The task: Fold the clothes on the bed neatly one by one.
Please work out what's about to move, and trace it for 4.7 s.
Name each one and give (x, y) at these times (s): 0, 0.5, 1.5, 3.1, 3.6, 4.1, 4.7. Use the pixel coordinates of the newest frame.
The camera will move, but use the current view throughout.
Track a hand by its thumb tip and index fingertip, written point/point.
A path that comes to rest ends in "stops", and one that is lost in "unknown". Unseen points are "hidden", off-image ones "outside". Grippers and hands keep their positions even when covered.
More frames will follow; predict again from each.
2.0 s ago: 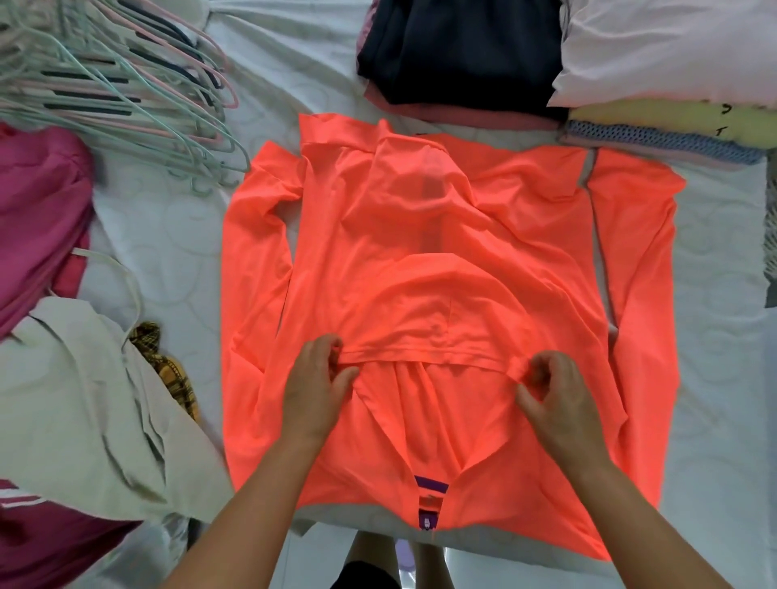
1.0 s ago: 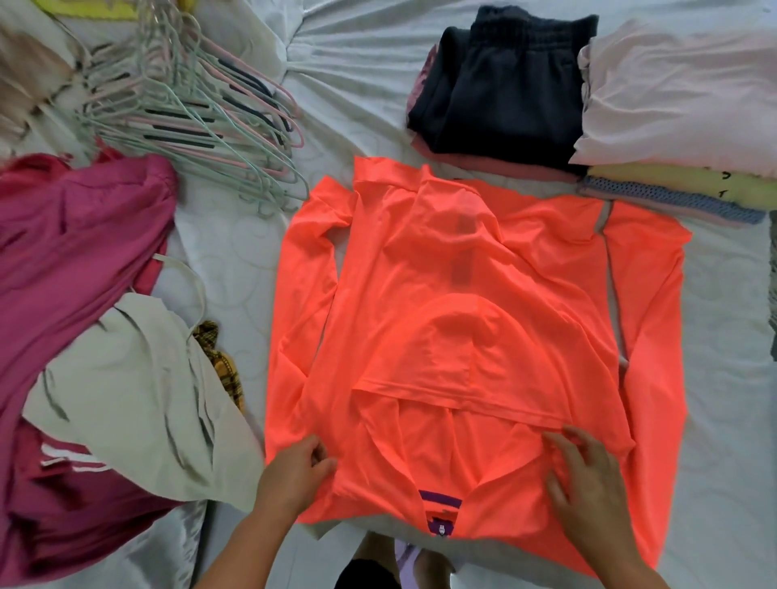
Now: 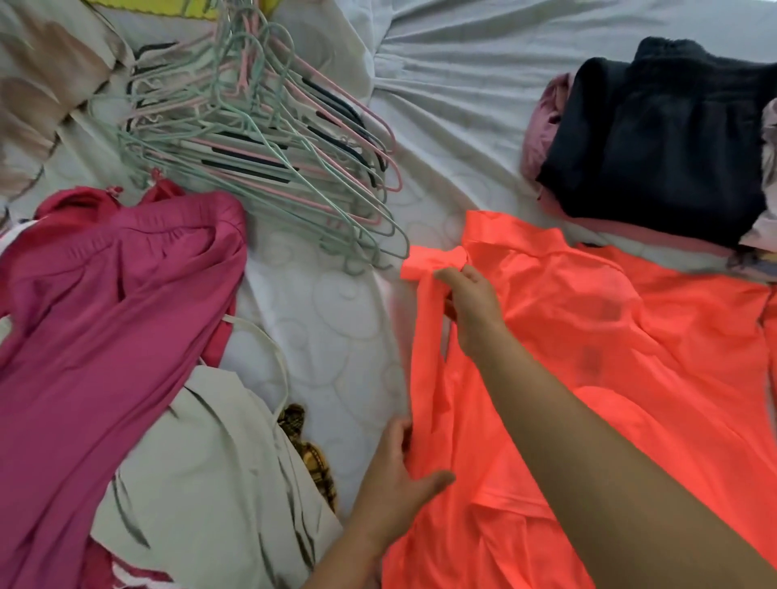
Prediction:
neon orange zip-up hooded jacket: (601, 419) (625, 460) (623, 453) hidden (675, 481) (655, 461) (627, 469)
left hand: (458, 476)/(429, 425) outside/(496, 570) (513, 247)/(512, 249) unknown
right hand: (432, 275)/(438, 278) (740, 279)/(714, 286) (696, 370)/(698, 370) unknown

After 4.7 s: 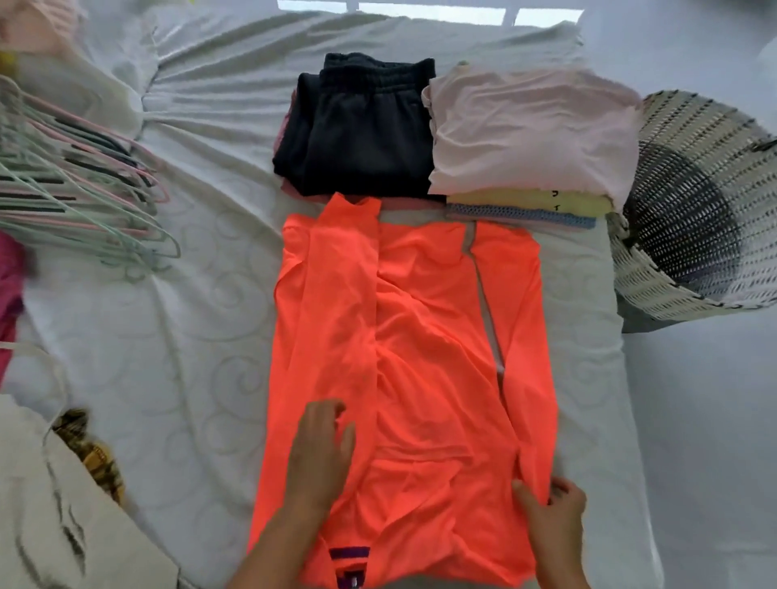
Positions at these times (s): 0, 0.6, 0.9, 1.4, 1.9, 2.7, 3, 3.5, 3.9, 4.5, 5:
neon orange zip-up hooded jacket: (401, 395) (430, 388) (409, 382) (357, 369) (351, 383) (348, 378) (349, 370) (347, 376) (344, 378) (347, 382) (342, 362)
left hand: (354, 426)/(342, 418) (458, 226)/(454, 215) (403, 183)/(404, 174) (415, 414)/(412, 398) (370, 465)/(352, 457) (343, 470)/(328, 473) (325, 454)/(322, 463) (323, 442)/(325, 442) (307, 448)/(301, 452) (319, 449)/(319, 450) (317, 448)/(319, 456)
right hand: (502, 474)/(544, 483) (533, 540)/(500, 515) (487, 567)/(454, 568) (393, 538)/(384, 530) (409, 546)/(421, 567) (448, 237)/(448, 230) (349, 209)/(387, 206) (396, 472)/(415, 469) (400, 528)/(407, 536) (412, 387)/(413, 393) (371, 191)/(377, 191)

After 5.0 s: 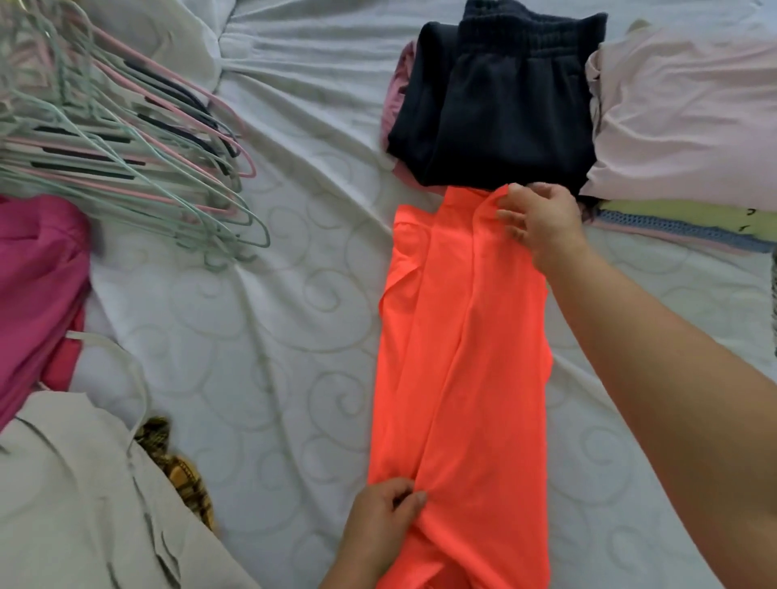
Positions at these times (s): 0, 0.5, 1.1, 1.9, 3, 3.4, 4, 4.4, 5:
neon orange zip-up hooded jacket: (461, 395) (460, 403) (448, 395) (461, 330) (477, 349) (625, 247) (632, 155) (641, 156) hidden
left hand: (433, 494)/(434, 503) (400, 550)/(360, 508) outside (394, 255)/(403, 265) (463, 323)/(460, 313) (739, 138)/(739, 156) (661, 161)/(609, 144) (647, 210)/(604, 167) (253, 404)/(247, 393)
right hand: (510, 187)/(515, 187) (519, 481)/(540, 470) outside/(536, 573) (604, 272)/(587, 287) (612, 337)/(599, 328) outside outside outside (455, 403)/(449, 412)

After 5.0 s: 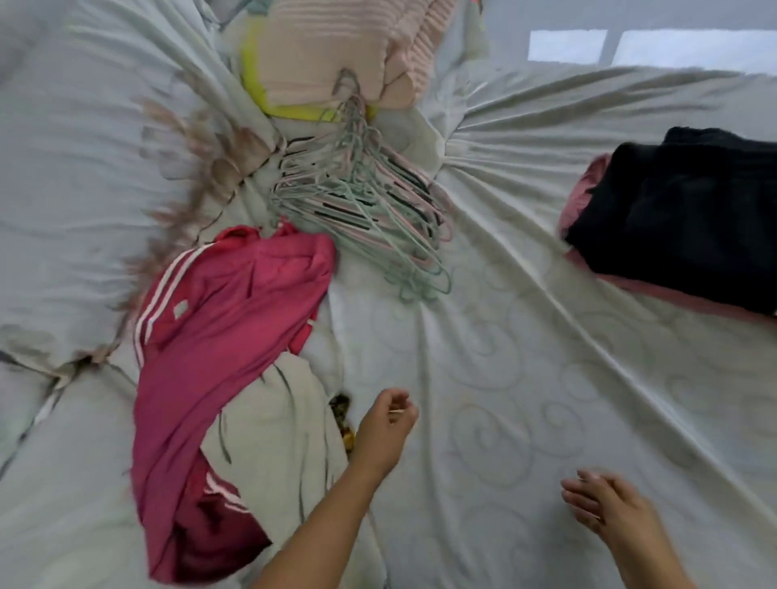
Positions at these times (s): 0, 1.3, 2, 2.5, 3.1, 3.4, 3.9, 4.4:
magenta elastic-waist pants: (218, 352) (266, 388) (252, 465) hidden hidden hidden hidden hidden
left hand: (415, 405)/(414, 395) (321, 345)/(313, 336) (297, 309)/(301, 302) unknown
right hand: (582, 472)/(574, 477) (419, 344)/(415, 343) (565, 362)/(525, 346) unknown

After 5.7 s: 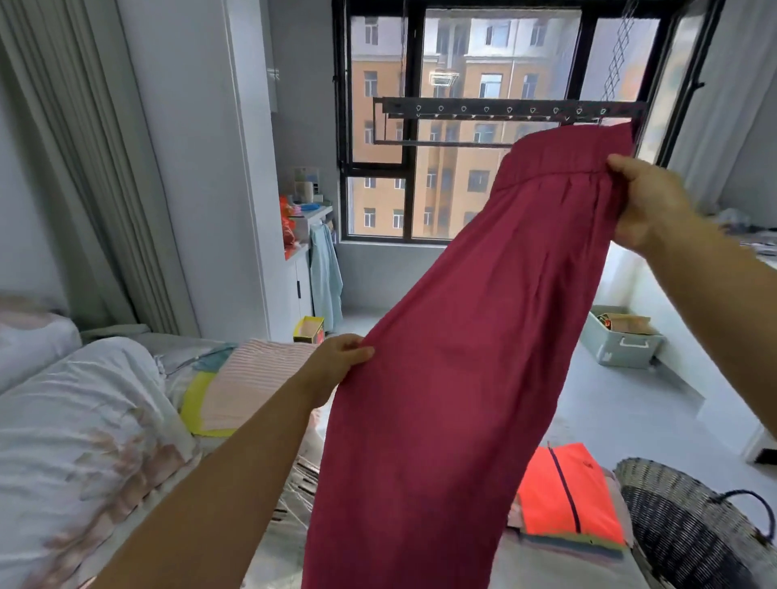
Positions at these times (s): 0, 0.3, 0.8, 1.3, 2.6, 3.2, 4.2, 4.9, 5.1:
magenta elastic-waist pants: (449, 389) (430, 361) (413, 332) (438, 248) outside outside (440, 520) outside outside
left hand: (376, 355)/(379, 355) (366, 343)/(362, 346) (350, 300)/(349, 302) (361, 214)/(361, 211) outside outside (380, 521)/(386, 513) outside outside
right hand: (603, 160)/(585, 152) (549, 186)/(537, 180) (533, 173)/(526, 161) (646, 60)/(634, 50) (471, 495)/(458, 492) outside (495, 485)/(486, 497) outside outside

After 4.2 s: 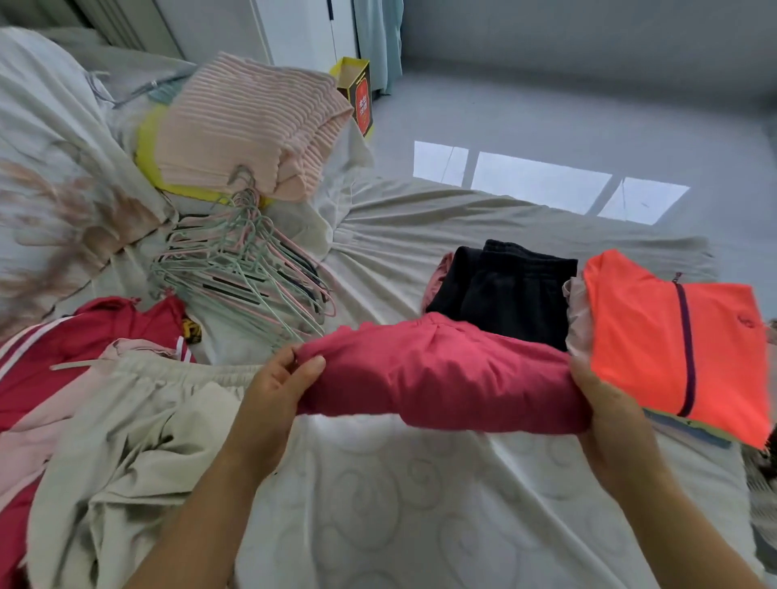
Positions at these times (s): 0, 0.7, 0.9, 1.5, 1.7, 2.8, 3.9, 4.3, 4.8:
magenta elastic-waist pants: (437, 376) (429, 532) (428, 534) (434, 501) (453, 466) (516, 302) (505, 303) stops
beige drawstring pants: (134, 468) (134, 468) (134, 468) (134, 468) (134, 468) (134, 468) (294, 485) (381, 515) (409, 530)
left hand: (323, 360)/(334, 351) (367, 537)/(330, 513) (376, 525)/(323, 487) (368, 485)/(351, 449) (389, 443)/(399, 418) (390, 355)/(371, 338) (396, 517)/(409, 476) (324, 398)/(330, 393) (408, 393)/(399, 415)
right hand: (571, 361)/(539, 366) (503, 565)/(519, 563) (485, 530)/(522, 538) (469, 544)/(491, 496) (518, 504)/(533, 472) (561, 338)/(588, 321) (412, 412)/(403, 421) (495, 499)/(514, 489) (534, 530)/(535, 527)

